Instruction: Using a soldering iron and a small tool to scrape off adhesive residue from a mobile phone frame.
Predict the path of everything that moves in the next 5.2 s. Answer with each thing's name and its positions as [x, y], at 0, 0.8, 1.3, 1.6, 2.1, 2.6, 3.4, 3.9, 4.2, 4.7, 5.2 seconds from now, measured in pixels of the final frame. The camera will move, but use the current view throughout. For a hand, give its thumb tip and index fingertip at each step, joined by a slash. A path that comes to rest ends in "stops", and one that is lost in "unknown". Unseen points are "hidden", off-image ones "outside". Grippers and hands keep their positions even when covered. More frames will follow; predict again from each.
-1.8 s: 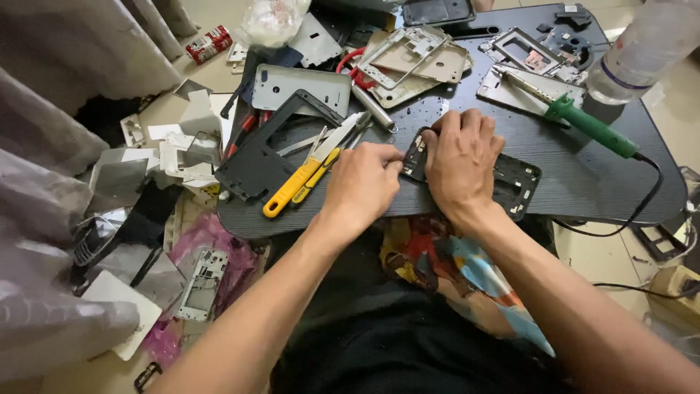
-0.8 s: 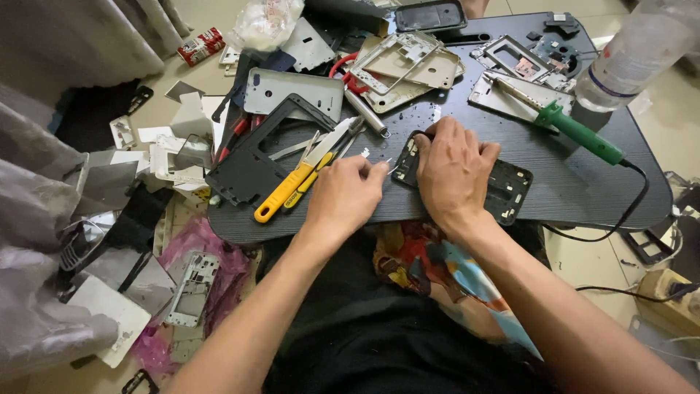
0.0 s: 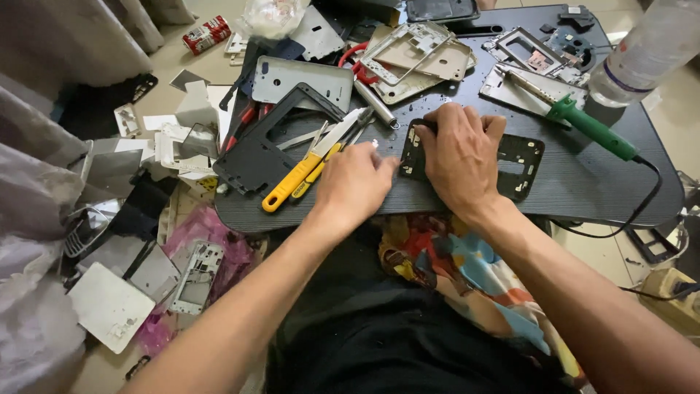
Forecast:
metal tweezers: [393, 160] [394, 166] [386, 160] [387, 160] [400, 160] [385, 148] [359, 128] [369, 149] [392, 161] hidden hidden
left hand: [392, 163]/[375, 175] [394, 169]/[381, 171] [389, 160]/[376, 176] [390, 158]/[376, 172] [399, 165]/[387, 160] [392, 160]/[375, 170] [371, 127]/[365, 150] [385, 150]/[373, 154] [385, 161]/[394, 160] [398, 159]/[401, 164] [390, 167]/[399, 165]
right hand: [414, 127]/[430, 118] [415, 131]/[427, 126] [416, 129]/[428, 125] [416, 131]/[427, 127] [418, 128]/[430, 125] [420, 127]/[432, 125] [408, 151]/[421, 123] [423, 143]/[419, 124] [425, 142]/[421, 124] stops

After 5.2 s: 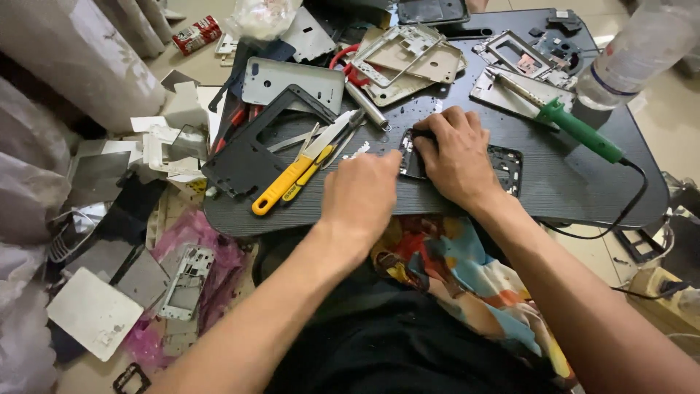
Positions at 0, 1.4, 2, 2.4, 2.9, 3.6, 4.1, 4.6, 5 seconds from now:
green soldering iron: [558, 114] [558, 114] [558, 114] [558, 114] [558, 114] [556, 114] [527, 98] [526, 86] [525, 105]
metal tweezers: hidden hidden hidden [339, 133] [342, 142] [354, 149] [341, 143] [343, 148] [345, 153]
left hand: [382, 171]/[391, 169] [382, 169]/[391, 165] [378, 168]/[393, 159] [352, 129]/[354, 130] [362, 134]/[362, 135] [373, 155]/[362, 142] [385, 165]/[371, 148] [406, 152]/[387, 134] [469, 181]/[431, 175]
right hand: [418, 143]/[415, 130] [416, 142]/[414, 130] [420, 139]/[420, 126] [384, 167]/[407, 130] [422, 123]/[414, 120] [591, 110]/[558, 115] [597, 79]/[576, 89] [591, 71]/[566, 85] [589, 94]/[571, 97]

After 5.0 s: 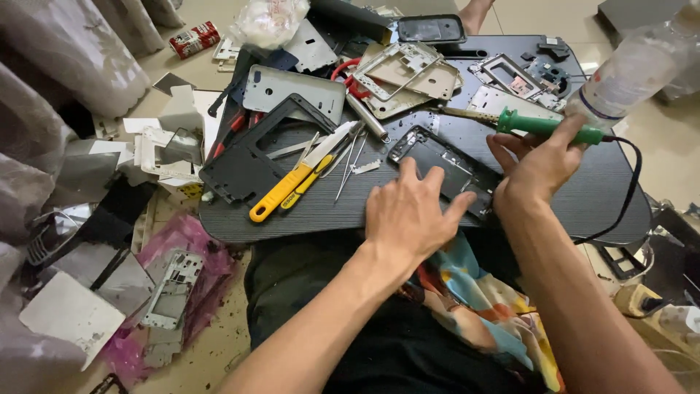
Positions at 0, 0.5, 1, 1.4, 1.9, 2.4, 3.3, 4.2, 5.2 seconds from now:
black phone frame: [446, 172] [424, 182] [415, 182] [412, 169] [402, 159] [406, 158] [410, 153] [412, 151] [411, 146]
left hand: [468, 192]/[431, 186] [427, 198]/[401, 171] [444, 196]/[383, 167] [402, 192]/[396, 185] [387, 189]/[381, 177] [388, 191]/[385, 175] [388, 184]/[385, 170] [393, 191]/[390, 170] [399, 189]/[393, 166]
right hand: [581, 117]/[563, 118] [602, 122]/[564, 128] [597, 123]/[562, 129] [596, 121]/[565, 132] [587, 118]/[553, 131] [582, 117]/[550, 133] [579, 118]/[548, 133] [578, 120]/[552, 134] [561, 124]/[547, 132]

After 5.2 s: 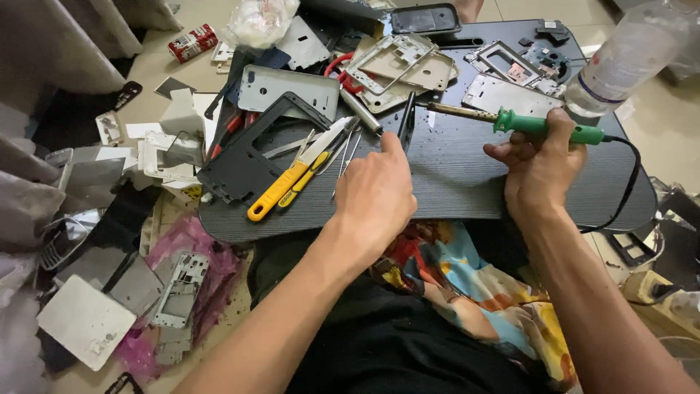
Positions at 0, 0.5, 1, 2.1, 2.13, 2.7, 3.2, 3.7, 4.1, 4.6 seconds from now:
green soldering iron: [512, 121] [508, 123] [509, 124] [507, 128] [507, 130] [490, 151] [484, 155] [489, 149] [507, 123] [483, 146]
left hand: [393, 185]/[387, 162] [395, 186]/[387, 159] [396, 185]/[386, 160] [398, 187]/[387, 161] [398, 186]/[387, 160] [395, 188]/[382, 144] [396, 188]/[382, 146] [396, 189]/[384, 151] [399, 184]/[388, 158] [396, 187]/[381, 147]
right hand: [557, 111]/[544, 119] [552, 112]/[537, 121] [551, 109]/[538, 120] [546, 118]/[539, 124] [545, 119]/[538, 125] [526, 143]/[524, 159] [517, 153]/[511, 167] [528, 142]/[523, 156] [547, 113]/[535, 121] [517, 140]/[513, 156]

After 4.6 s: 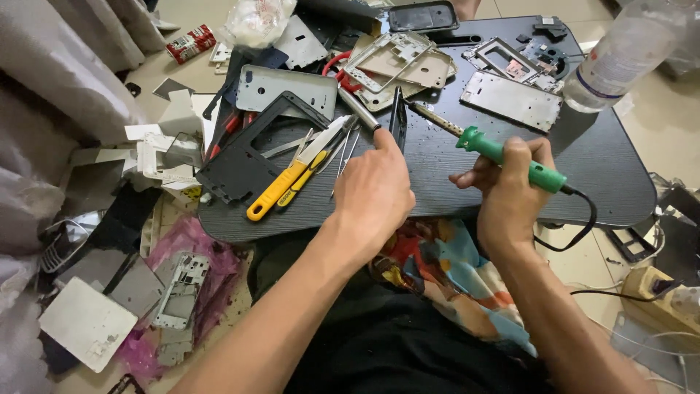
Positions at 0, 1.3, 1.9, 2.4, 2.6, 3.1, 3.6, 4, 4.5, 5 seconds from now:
black phone frame: [399, 137] [399, 137] [400, 137] [399, 136] [399, 136] [412, 155] [432, 166] stops
green soldering iron: [479, 142] [455, 164] [482, 142] [468, 153] [461, 159] [530, 120] [508, 141] [507, 149] [516, 149] [515, 150]
metal tweezers: [346, 155] [346, 155] [346, 155] [346, 155] [346, 155] [346, 155] [341, 143] [343, 151] [390, 155] [412, 155]
left hand: [393, 185]/[378, 145] [386, 184]/[377, 144] [385, 183]/[378, 146] [384, 182]/[376, 145] [386, 182]/[378, 147] [424, 165]/[385, 173] [364, 172]/[352, 164] [345, 167]/[333, 156] [386, 162]/[384, 139] [410, 160]/[410, 155]
right hand: [513, 136]/[509, 152] [479, 166]/[480, 177] [516, 136]/[515, 150] [499, 148]/[495, 162] [483, 156]/[484, 172] [580, 117]/[540, 125] [556, 124]/[537, 138] [555, 132]/[541, 146] [564, 123]/[552, 144] [561, 121]/[545, 144]

